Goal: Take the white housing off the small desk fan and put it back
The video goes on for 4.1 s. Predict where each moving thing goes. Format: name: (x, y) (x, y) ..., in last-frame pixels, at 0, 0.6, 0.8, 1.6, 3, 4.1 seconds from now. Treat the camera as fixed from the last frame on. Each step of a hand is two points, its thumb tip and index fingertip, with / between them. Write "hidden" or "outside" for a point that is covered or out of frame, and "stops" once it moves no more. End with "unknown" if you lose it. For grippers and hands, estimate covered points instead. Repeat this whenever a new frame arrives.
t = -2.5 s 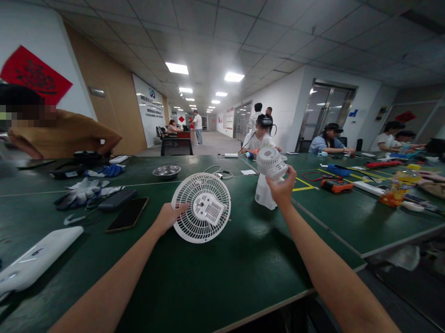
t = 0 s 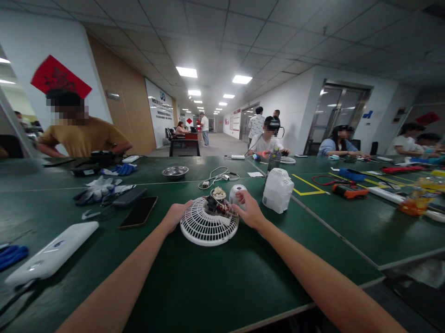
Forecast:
white fan grille with motor: (209, 221) (210, 221) (210, 221) (209, 224) (210, 235) (210, 234)
white plastic motor housing: (238, 195) (241, 194) (240, 196) (219, 197) (218, 205) (218, 205)
left hand: (194, 201)/(193, 211) (195, 201)/(194, 210) (195, 201)/(195, 210) (194, 202)/(193, 201) (214, 221)/(213, 203) (214, 222)/(212, 204)
right hand: (234, 206)/(235, 195) (243, 202)/(251, 189) (250, 191)/(245, 194) (223, 211)/(230, 185) (225, 219)/(225, 194) (224, 223)/(225, 193)

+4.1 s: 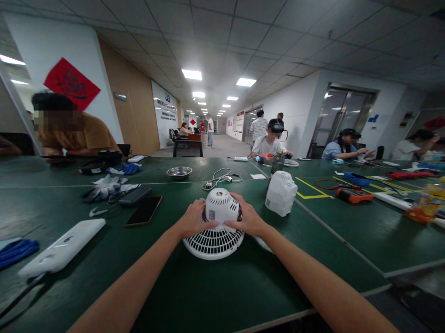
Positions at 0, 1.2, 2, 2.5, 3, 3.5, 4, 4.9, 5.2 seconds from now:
left hand: (217, 223)/(216, 205) (217, 220)/(215, 207) (215, 219)/(214, 206) (216, 221)/(215, 206) (216, 218)/(215, 209) (218, 221)/(214, 208) (217, 223)/(215, 209) (219, 229)/(217, 189) (219, 227)/(218, 192)

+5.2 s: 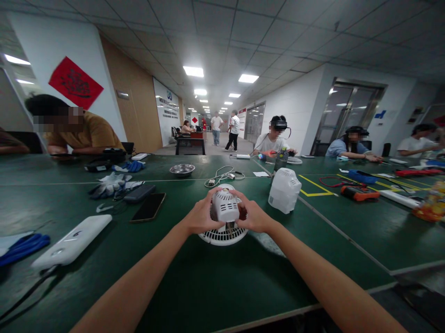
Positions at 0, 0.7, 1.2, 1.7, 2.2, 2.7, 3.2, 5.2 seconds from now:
white fan grille with motor: (223, 229) (223, 230) (221, 225) (220, 219) (220, 219) (220, 219) (220, 219) (219, 202)
white plastic motor housing: (226, 204) (226, 206) (225, 202) (229, 200) (229, 200) (229, 200) (229, 199) (237, 193)
left hand: (223, 223)/(221, 189) (221, 232)/(220, 190) (220, 216)/(213, 186) (205, 201)/(204, 196) (205, 201)/(204, 197) (205, 201)/(204, 197) (206, 201)/(204, 197) (203, 194)/(204, 192)
right hand: (238, 223)/(231, 191) (238, 224)/(229, 193) (241, 215)/(235, 189) (246, 209)/(239, 191) (245, 209)/(238, 192) (246, 210)/(237, 194) (245, 210)/(238, 195) (240, 199)/(233, 201)

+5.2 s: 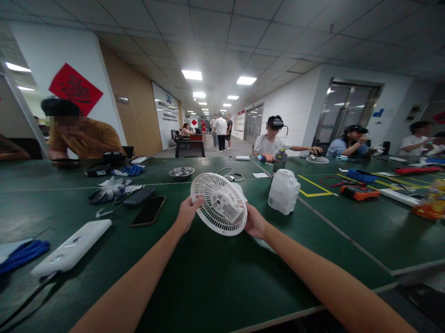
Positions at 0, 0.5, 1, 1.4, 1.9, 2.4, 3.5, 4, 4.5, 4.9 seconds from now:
white fan grille with motor: (218, 204) (219, 213) (211, 209) stops
white plastic motor housing: (236, 195) (240, 198) (254, 198) (256, 202) (256, 202) (256, 202) hidden hidden hidden hidden
white plastic motor housing: hidden hidden hidden hidden hidden hidden (285, 173) (287, 174) (244, 189) (245, 198)
stack of white motor housings: (284, 191) (284, 191) (284, 191) (282, 190) (281, 180) (258, 185) (281, 188) stops
left hand: (202, 197)/(204, 195) (205, 199)/(202, 202) (200, 200)/(197, 203) stops
right hand: (240, 201)/(232, 203) (244, 198)/(247, 191) (257, 199)/(261, 185) (279, 187)/(295, 179) (275, 186)/(290, 183) (256, 192)/(269, 183) (281, 184)/(296, 176) (283, 183)/(299, 173) (249, 200)/(256, 186) (247, 210)/(256, 201)

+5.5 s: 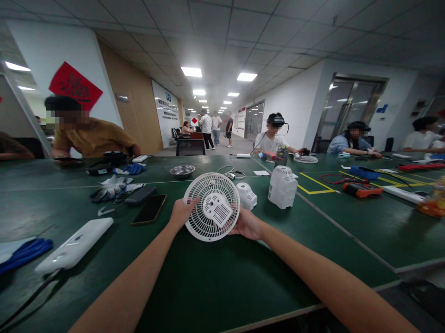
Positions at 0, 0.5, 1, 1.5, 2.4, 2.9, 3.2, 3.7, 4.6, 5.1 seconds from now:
white fan grille with motor: (212, 206) (214, 201) (211, 216) (213, 222) (213, 225) (213, 225) (213, 227) stops
white plastic motor housing: (247, 196) (247, 196) (247, 196) (244, 195) (235, 191) (222, 197) (220, 203) stops
left hand: (200, 198)/(199, 201) (188, 190)/(195, 199) (187, 190)/(201, 202) (201, 201)/(202, 204) (200, 200)/(201, 203) (200, 200)/(201, 203) (200, 200)/(201, 202) (209, 209)/(213, 200) (217, 213)/(215, 202) (217, 215)/(215, 203)
right hand: (231, 205)/(223, 213) (233, 200)/(230, 202) (230, 213)/(234, 202) (244, 202)/(246, 188) (247, 191)/(244, 189) (229, 213)/(236, 187) (229, 216)/(229, 192) stops

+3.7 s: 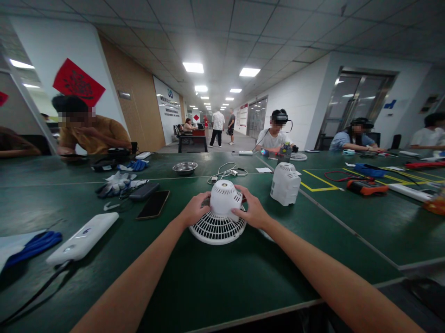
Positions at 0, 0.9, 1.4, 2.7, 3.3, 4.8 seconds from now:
white fan grille with motor: (217, 224) (217, 224) (217, 224) (223, 225) (224, 226) (221, 212)
left hand: (212, 205)/(216, 196) (220, 209)/(218, 198) (220, 211)/(218, 200) (227, 217)/(223, 185) (224, 226)/(221, 187) (202, 198)/(201, 210)

